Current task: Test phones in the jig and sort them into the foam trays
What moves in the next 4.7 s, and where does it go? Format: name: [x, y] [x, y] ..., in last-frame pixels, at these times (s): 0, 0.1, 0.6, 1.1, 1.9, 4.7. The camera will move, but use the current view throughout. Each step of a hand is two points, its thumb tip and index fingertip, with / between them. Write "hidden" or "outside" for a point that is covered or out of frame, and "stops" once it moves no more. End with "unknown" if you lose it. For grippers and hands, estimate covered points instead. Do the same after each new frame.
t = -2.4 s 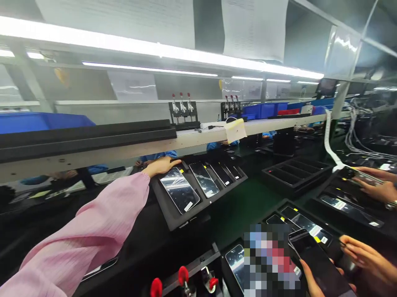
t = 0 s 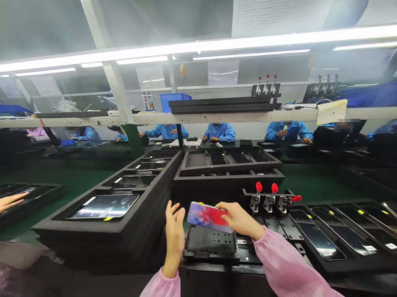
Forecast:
phone with yellow tag and glossy film: [210, 217] [212, 226] [210, 237] [209, 235] [209, 237] [256, 144]
left hand: [183, 209]/[175, 200] [181, 216]/[180, 208] [193, 216]/[199, 218] [200, 217]/[201, 223] [198, 218]/[200, 223] [205, 161]/[204, 161]
right hand: [224, 216]/[214, 213] [224, 222]/[215, 219] [218, 233]/[211, 222] [230, 222]/[222, 216] [230, 235]/[225, 225] [225, 93]/[227, 94]

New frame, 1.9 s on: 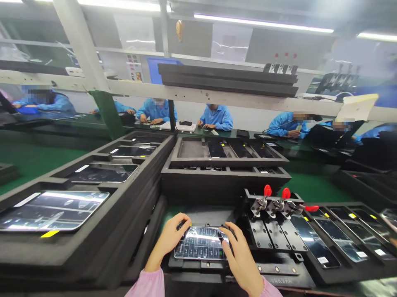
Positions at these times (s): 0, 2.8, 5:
phone with yellow tag and glossy film: [202, 243] [274, 138] [241, 161]
left hand: [190, 220]/[191, 226] [204, 153]/[202, 152] [207, 126]/[208, 129]
right hand: [226, 242]/[221, 229] [236, 66]/[238, 68] [236, 160]/[243, 154]

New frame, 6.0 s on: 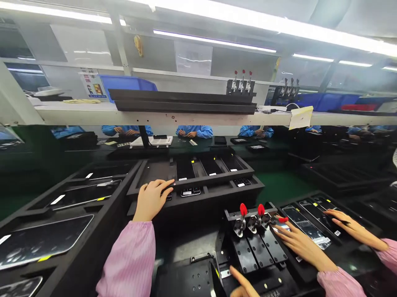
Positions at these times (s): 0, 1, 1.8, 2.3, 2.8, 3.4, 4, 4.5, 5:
phone with yellow tag and glossy film: [217, 280] [191, 279] [195, 280] [216, 270] [220, 268] [218, 269] [216, 271] [216, 271] [213, 270]
black sliding jig cradle: [195, 280] [195, 280] [197, 292] [216, 282] [222, 281] [221, 282] [218, 286] [219, 287] [216, 271]
red-handled toggle clamp: [242, 218] [242, 218] [242, 218] [242, 218] [242, 217] [241, 233] stops
left hand: [170, 188]/[174, 181] [167, 266]/[173, 261] [174, 270]/[176, 277] [193, 274]/[194, 283] [202, 263]/[203, 272] [202, 269]/[204, 248] [198, 264]/[202, 249] [199, 264]/[202, 249] [193, 240]/[195, 229]
right hand: [272, 253]/[260, 222] outside/[190, 251] [223, 287]/[218, 265] [243, 212]/[244, 194] [244, 216]/[240, 200] [248, 275]/[246, 252] outside/[207, 289] outside [292, 269]/[275, 251]

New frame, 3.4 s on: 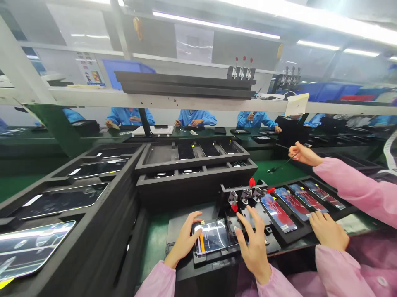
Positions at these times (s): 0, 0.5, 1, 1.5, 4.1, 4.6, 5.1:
black sliding jig cradle: [216, 246] [213, 248] [213, 248] [212, 236] [212, 236] [212, 236] [217, 245]
red-handled toggle clamp: [234, 203] [234, 203] [234, 203] [234, 203] [234, 203] [233, 204] [235, 192]
left hand: [199, 230]/[202, 215] [196, 227]/[200, 216] [197, 227]/[200, 217] [193, 206]/[194, 199] [183, 142]/[181, 139] [194, 234]/[190, 206] [200, 268]/[203, 221]
right hand: [237, 231]/[236, 215] [201, 269]/[203, 243] [212, 265]/[214, 253] [274, 228]/[262, 217] unknown

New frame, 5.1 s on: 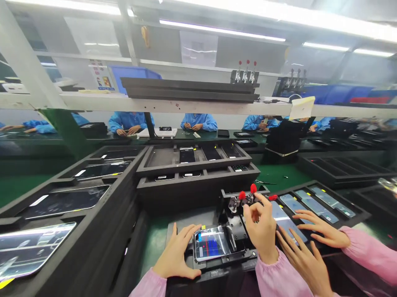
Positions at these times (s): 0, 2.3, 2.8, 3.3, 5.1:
phone with yellow tag and glossy film: [212, 244] hidden [223, 236] stops
black sliding jig cradle: [217, 252] hidden [225, 235] stops
red-handled toggle clamp: [251, 195] [247, 209] [247, 209] [247, 206] [250, 197]
left hand: [198, 275]/[202, 227] [179, 154]/[180, 148] [178, 145]/[180, 140] [196, 220]/[196, 197] [210, 148]/[207, 145]

